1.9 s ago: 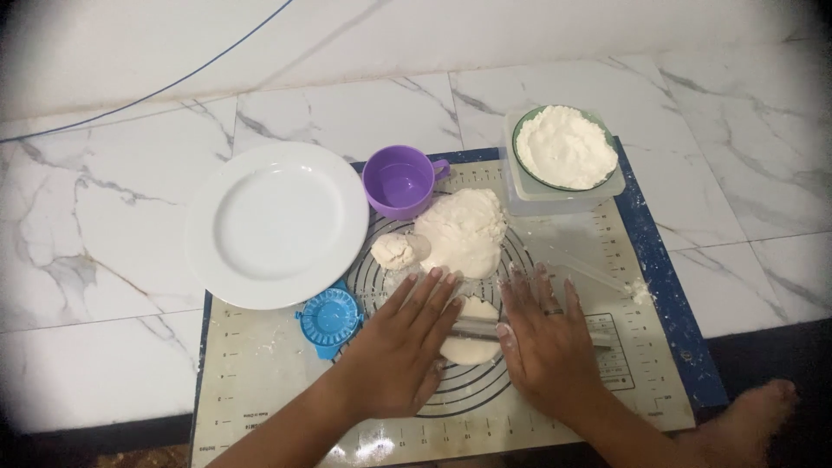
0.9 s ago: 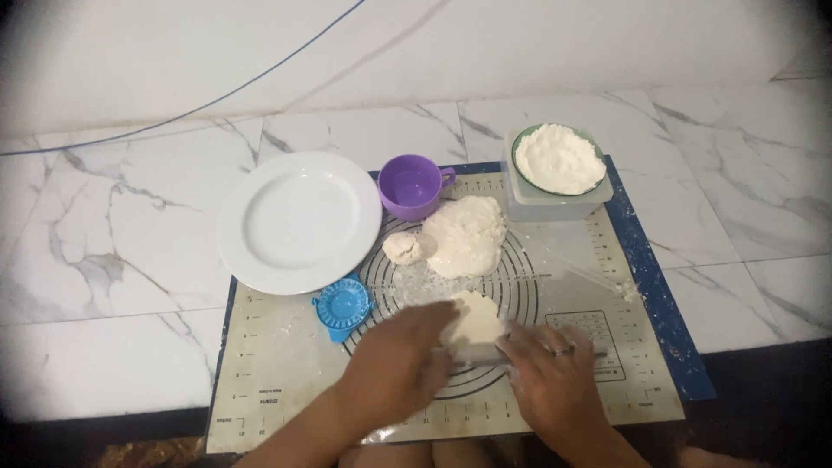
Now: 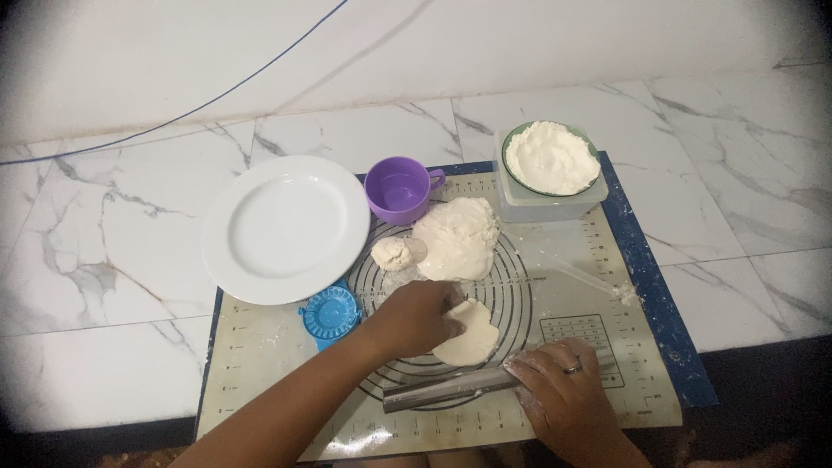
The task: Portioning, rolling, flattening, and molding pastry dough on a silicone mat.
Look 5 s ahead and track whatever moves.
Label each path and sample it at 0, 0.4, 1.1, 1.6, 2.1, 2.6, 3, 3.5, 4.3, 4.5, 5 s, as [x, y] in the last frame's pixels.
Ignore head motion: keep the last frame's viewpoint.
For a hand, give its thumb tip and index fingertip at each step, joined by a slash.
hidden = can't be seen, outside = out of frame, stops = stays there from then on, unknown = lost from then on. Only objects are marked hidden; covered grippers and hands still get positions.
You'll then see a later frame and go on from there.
steel rolling pin: [498, 378] [495, 385] [468, 303] [470, 309] [468, 316] [473, 332] [476, 343] [478, 360] [484, 377] [483, 371] [475, 317]
flattened dough piece: [467, 333] [473, 315] [456, 351] stops
left hand: [459, 327]/[453, 315] [466, 330]/[469, 316] [430, 302]/[425, 283] [437, 313]/[450, 271] [437, 324]/[444, 280] [434, 357]/[445, 306] [435, 386]/[443, 327] [431, 430]/[445, 365] [428, 427]/[439, 379] [429, 396]/[426, 339] [438, 318]/[439, 274]
right hand: [520, 384]/[510, 367] [517, 392]/[505, 371] [488, 314]/[482, 302] [488, 298]/[488, 284] [482, 311]/[481, 264] [484, 336]/[483, 293] [482, 365]/[487, 311] [483, 410]/[493, 344] [513, 390]/[501, 372] [524, 386]/[511, 359] [489, 330]/[480, 313]

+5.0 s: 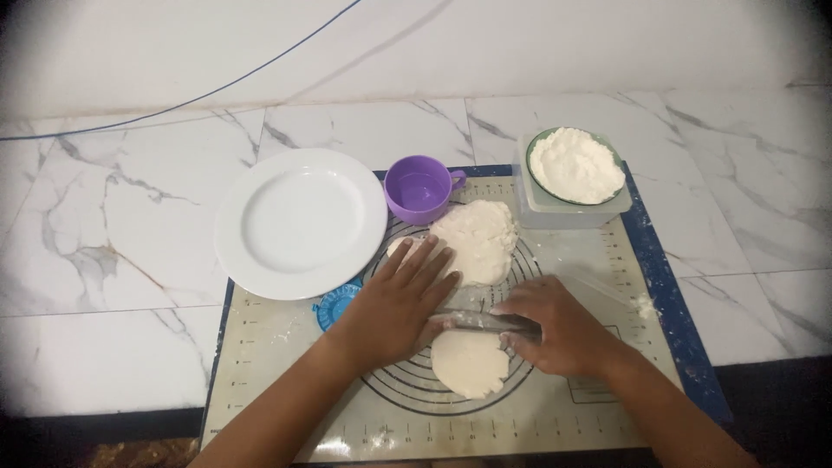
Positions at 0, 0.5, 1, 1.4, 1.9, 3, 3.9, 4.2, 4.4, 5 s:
steel rolling pin: [491, 322] [483, 333] [487, 360] [489, 383] [485, 358] [485, 358] [491, 383] [490, 387] [484, 356] [489, 329]
left hand: [457, 322]/[456, 277] [453, 341]/[458, 289] [454, 400]/[456, 337] [448, 451]/[455, 385] [445, 381]/[448, 331] [454, 423]/[460, 356] outside/[463, 411] [438, 428]/[457, 380] [448, 357]/[455, 312] [464, 336]/[470, 275]
right hand: [504, 336]/[495, 318] [496, 324]/[498, 296] [499, 377]/[498, 330] [510, 419]/[506, 368] [510, 375]/[494, 354] [503, 392]/[504, 339] [510, 445]/[517, 385] [532, 404]/[512, 376] [530, 374]/[506, 347] [502, 332]/[505, 272]

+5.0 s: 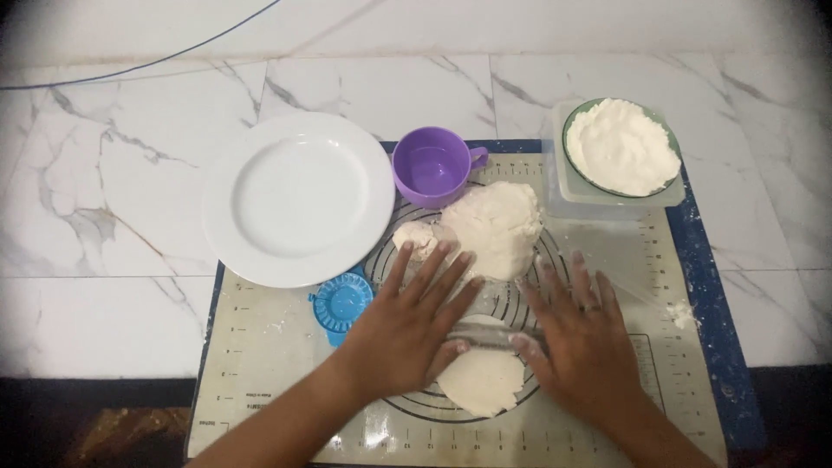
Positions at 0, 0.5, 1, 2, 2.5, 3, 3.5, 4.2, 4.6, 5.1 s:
steel rolling pin: [501, 337] [503, 376] [503, 409] [620, 327] [612, 326] stops
blue dumpling mold: [342, 302] [342, 302] [342, 302] [340, 307] [353, 315] [438, 217] [419, 217] [413, 216] stops
left hand: [473, 347]/[482, 278] [466, 418]/[474, 347] outside/[471, 407] [329, 317]/[306, 310] [340, 321]/[320, 321] [427, 235]/[407, 212] [408, 234]/[389, 211] [401, 229]/[383, 208] stops
right hand: [514, 339]/[523, 273] [509, 416]/[523, 350] [519, 450]/[529, 394] [628, 362]/[647, 325] [516, 368]/[516, 323] [471, 359]/[465, 313] [465, 341]/[450, 321] [447, 369]/[439, 327] [453, 364]/[447, 343] [461, 375]/[451, 346]

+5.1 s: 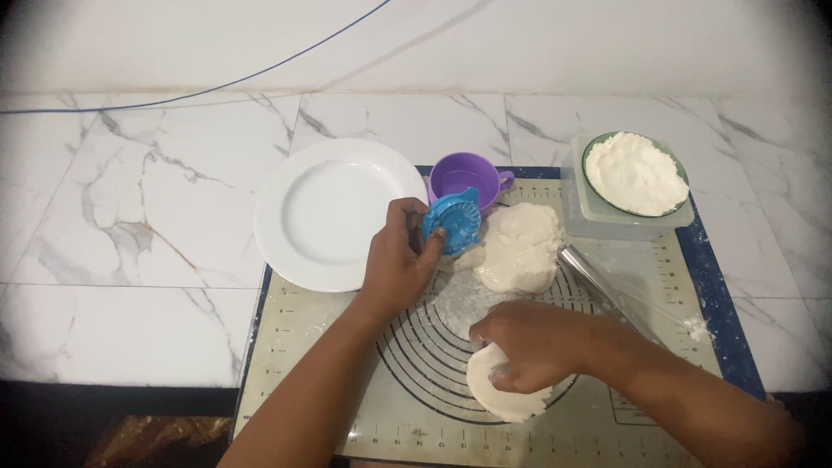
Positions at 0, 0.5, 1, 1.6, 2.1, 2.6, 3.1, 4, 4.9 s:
flattened dough piece: [504, 383] [505, 383] [506, 383] [509, 389] [532, 361] [550, 324] [528, 305] [516, 292] [514, 287]
blue dumpling mold: [451, 224] [453, 225] [452, 226] [454, 227] [466, 233] [501, 272] hidden hidden hidden
left hand: [440, 233]/[425, 214] [441, 234]/[426, 214] [441, 234]/[427, 215] [443, 236]/[429, 216] [453, 236]/[450, 206] [487, 280]/[488, 258] [487, 326]/[516, 288] [479, 302]/[509, 270] [477, 294]/[510, 267]
right hand: [495, 378]/[483, 352] [485, 378]/[479, 344] [487, 388]/[478, 342] [496, 401]/[482, 366] [537, 368]/[519, 344] [559, 316]/[547, 297] [549, 281]/[545, 256] [506, 301]/[528, 242] [504, 284]/[527, 234]

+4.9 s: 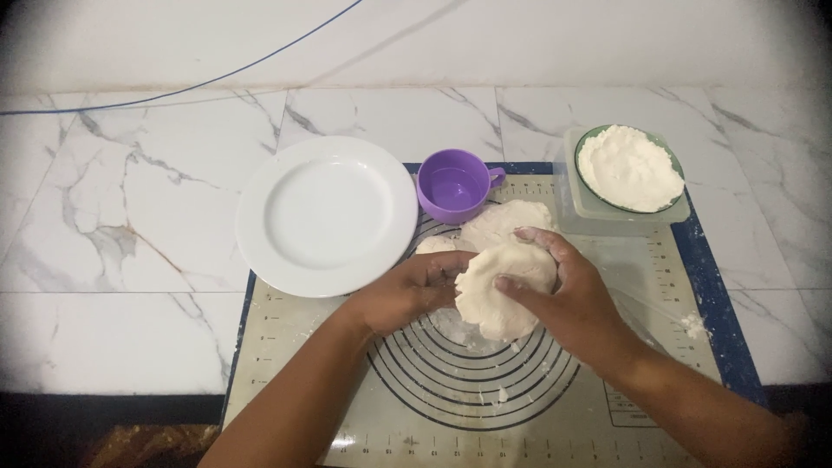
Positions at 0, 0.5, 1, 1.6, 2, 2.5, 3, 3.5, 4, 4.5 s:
flattened dough piece: [504, 289] [508, 259] [500, 265] [508, 258] [496, 264] [491, 266] [464, 283] [452, 246] [455, 263] [506, 256]
blue dumpling mold: hidden [467, 262] [469, 262] [489, 264] [479, 280] [475, 281] [471, 281] [451, 251] [454, 264] [505, 258]
strip of dough trimmings: hidden hidden hidden hidden hidden hidden [507, 266] [516, 260] [500, 327] [500, 327]
left hand: [466, 297]/[500, 268] [460, 287]/[475, 240] [466, 285]/[484, 240] [486, 292]/[474, 246] [492, 305]/[488, 272] [489, 302]/[483, 277] [482, 301]/[474, 270] [465, 276]/[465, 240] [454, 285]/[472, 268] [487, 296]/[482, 280]
right hand: [493, 287]/[517, 233] [511, 268]/[529, 241] [498, 307]/[513, 269] [488, 293]/[491, 261] [488, 306]/[487, 276] [481, 308]/[488, 282] [494, 286]/[490, 268] [511, 269]/[511, 250] [500, 290]/[492, 251] [501, 277]/[516, 260]

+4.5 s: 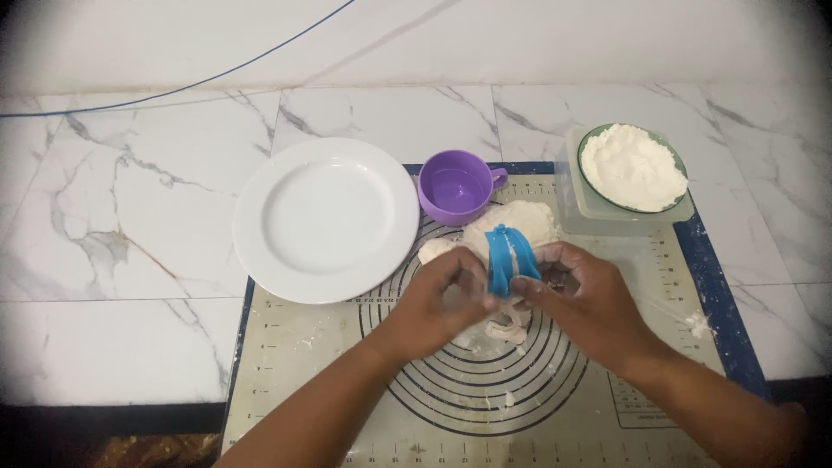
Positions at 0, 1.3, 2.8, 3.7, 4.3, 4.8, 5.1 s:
flattened dough piece: [512, 257] [515, 263] [545, 246] [567, 223] [320, 150] stops
blue dumpling mold: [511, 260] [496, 259] [477, 239] [497, 292] [498, 317] [485, 325] [442, 340]
left hand: [495, 299]/[488, 282] [467, 262]/[481, 265] [460, 254]/[465, 254] [474, 279]/[479, 292] [483, 305]/[476, 317] [467, 306]/[467, 318] [431, 311]/[428, 324]
right hand: [508, 280]/[522, 261] [542, 246]/[514, 237] [553, 247]/[545, 219] [556, 233]/[546, 204] [306, 146]/[306, 138] [337, 138]/[337, 126] [351, 121]/[355, 109]

